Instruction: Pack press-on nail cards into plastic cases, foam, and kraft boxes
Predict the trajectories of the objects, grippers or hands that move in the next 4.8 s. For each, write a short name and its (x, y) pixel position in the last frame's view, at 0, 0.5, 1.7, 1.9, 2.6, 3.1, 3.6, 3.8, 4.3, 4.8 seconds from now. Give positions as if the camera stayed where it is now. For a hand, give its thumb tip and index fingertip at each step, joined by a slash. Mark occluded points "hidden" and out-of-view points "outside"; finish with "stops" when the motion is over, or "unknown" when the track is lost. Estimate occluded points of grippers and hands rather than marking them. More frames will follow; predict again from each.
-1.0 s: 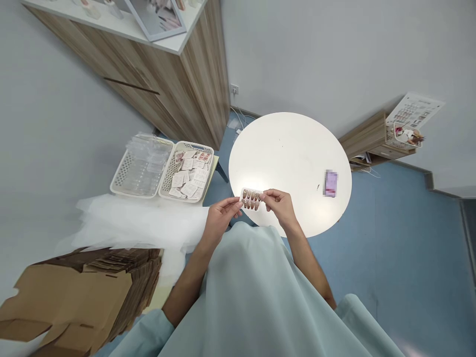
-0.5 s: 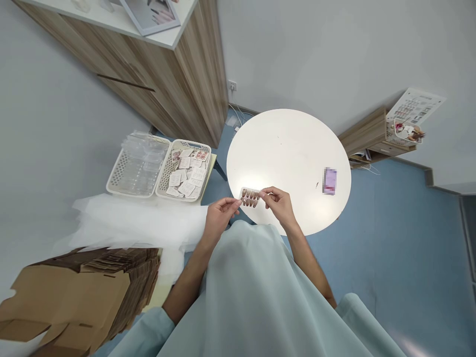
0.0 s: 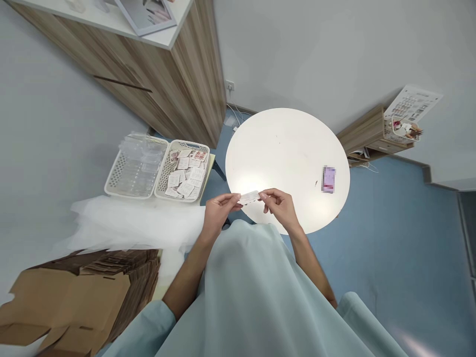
white card of brown press-on nails: (249, 198) (252, 195) (256, 197) (258, 199) (244, 196) (243, 197) (241, 198) (236, 199) (201, 191) (197, 191)
clear plastic case: hidden hidden hidden hidden hidden hidden hidden hidden (135, 161) (142, 152)
left hand: (241, 194)/(240, 196) (245, 190)/(240, 188) (249, 192)/(246, 189) (250, 193)/(247, 188) (244, 199)/(237, 191) (238, 199)/(239, 192) (229, 199)/(230, 191) (208, 194)/(207, 185) (151, 174)/(137, 164) (159, 160)/(154, 151)
right hand: (260, 195)/(259, 197) (261, 201)/(265, 199) (267, 204)/(265, 201) (269, 204)/(267, 203) (249, 198)/(252, 194) (249, 199)/(249, 196) (247, 198)/(247, 196) (235, 196)/(235, 195) (198, 190)/(200, 188) (200, 194)/(202, 192)

